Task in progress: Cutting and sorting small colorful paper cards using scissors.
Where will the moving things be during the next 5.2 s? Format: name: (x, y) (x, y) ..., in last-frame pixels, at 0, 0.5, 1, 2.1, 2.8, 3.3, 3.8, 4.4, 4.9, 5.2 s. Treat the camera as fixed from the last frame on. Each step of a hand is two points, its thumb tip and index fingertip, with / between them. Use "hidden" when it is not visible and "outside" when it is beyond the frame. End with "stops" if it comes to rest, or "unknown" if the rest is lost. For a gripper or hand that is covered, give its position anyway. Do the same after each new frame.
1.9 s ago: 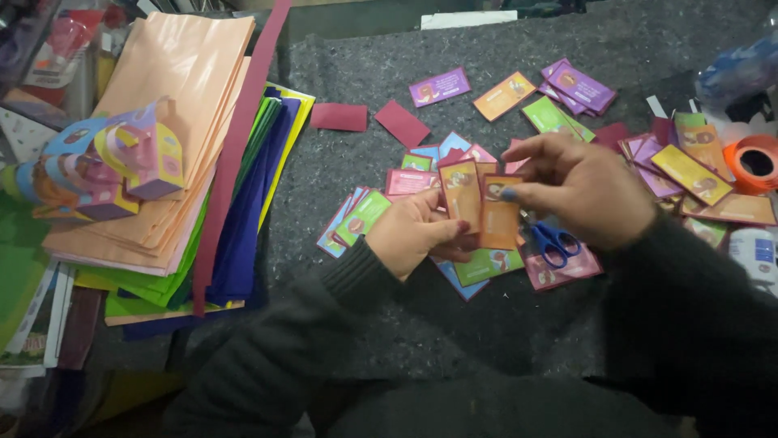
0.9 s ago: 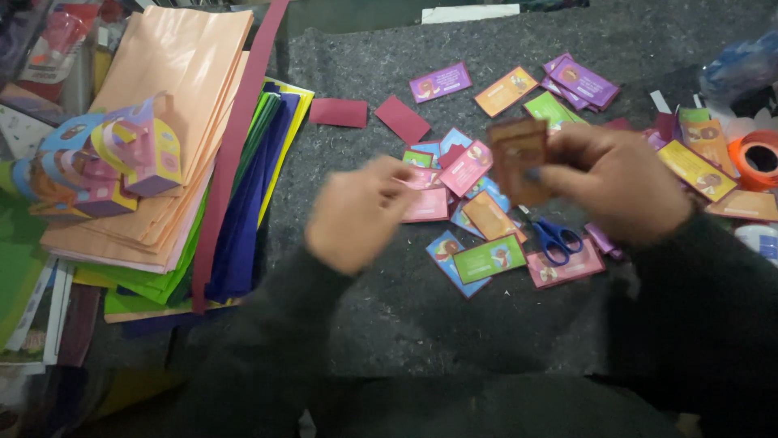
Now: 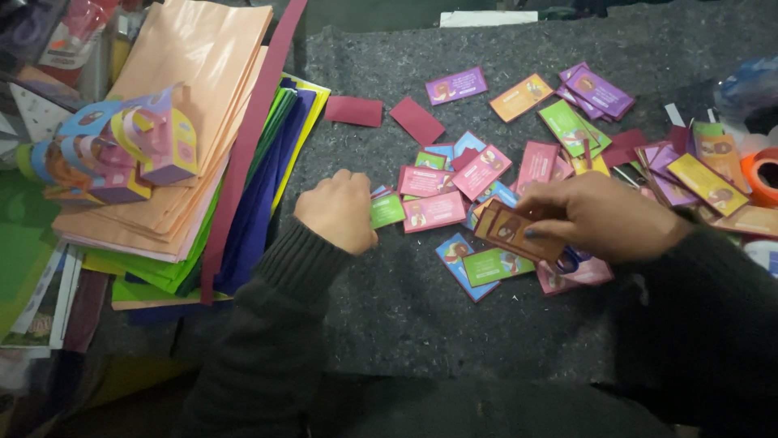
stack of orange cards: (520, 232) (515, 247) stops
purple card with maroon back: (354, 111) (354, 111) (352, 116) (396, 140) (419, 164) (427, 168) (397, 132) (387, 110) (378, 105) (378, 105)
purple card with maroon back: (417, 122) (417, 122) (417, 122) (453, 113) (508, 150) (517, 145) (532, 141) (485, 172) stops
left hand: (368, 234)/(356, 197) (357, 217)/(350, 188) (358, 147)/(357, 130) (385, 138)/(396, 127) (413, 187)/(432, 149) (426, 173)/(435, 161) (393, 143)/(391, 130) (371, 126)/(383, 121) (401, 150)/(399, 124) (429, 186)/(430, 143)
right hand: (527, 234)/(515, 208) (523, 247)/(508, 220) (512, 225)/(508, 203) (477, 113)/(470, 117) (528, 177)/(523, 158) (540, 165)/(532, 149) (548, 165)/(544, 159) (512, 191)/(504, 180) stops

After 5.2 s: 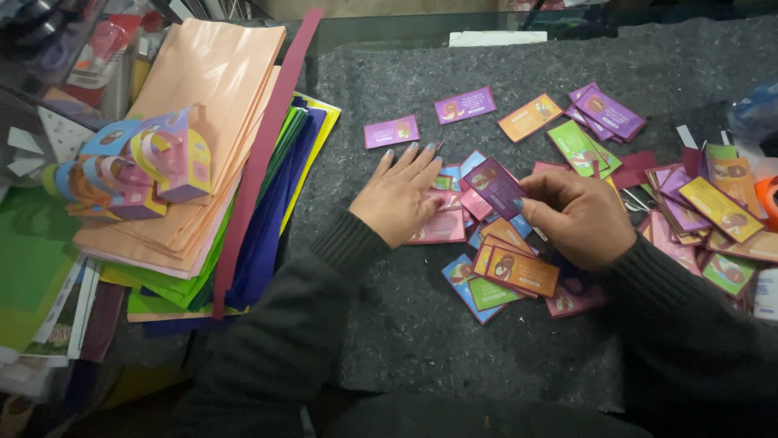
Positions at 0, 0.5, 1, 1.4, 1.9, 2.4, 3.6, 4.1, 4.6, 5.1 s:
purple card with maroon back: (496, 187) (507, 158) (464, 150) (459, 147) (398, 157) stops
stack of purple cards: (607, 113) (607, 113) (607, 113) (607, 113) (607, 113) (607, 113) (534, 99) (532, 153) (519, 137) (480, 214)
pink card: (438, 227) (428, 253) (428, 261) stops
light orange card: (530, 117) (530, 117) (530, 117) (530, 117) (530, 117) (530, 117) (530, 117) (508, 162) (525, 191) (525, 191)
left hand: (435, 204)/(437, 161) (442, 218)/(457, 187) (410, 182)/(395, 147) (381, 181)/(373, 176) (416, 211)/(395, 174) (432, 215)/(397, 174) (445, 228)/(402, 173) (468, 278)/(467, 207) (456, 242)/(450, 204) (457, 225)/(461, 221)
right hand: (524, 209)/(516, 196) (538, 162)/(529, 145) (487, 143)/(480, 127) (488, 134)/(472, 119) (414, 146)/(405, 135) (567, 53)/(567, 47) (540, 112)/(529, 90) (536, 164)/(529, 148) (527, 143)/(519, 136) (489, 207)/(477, 209)

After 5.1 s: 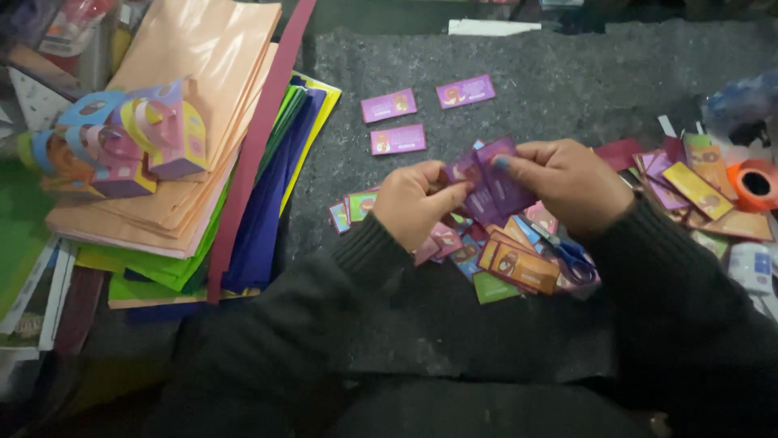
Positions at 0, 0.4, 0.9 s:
purple card with maroon back: hidden (554, 150) (538, 129)
left hand: (467, 193)/(470, 190) (470, 189)/(468, 194) (462, 180)/(461, 174)
right hand: (499, 174)/(485, 178) (557, 143)/(538, 145) (549, 166)/(545, 134)

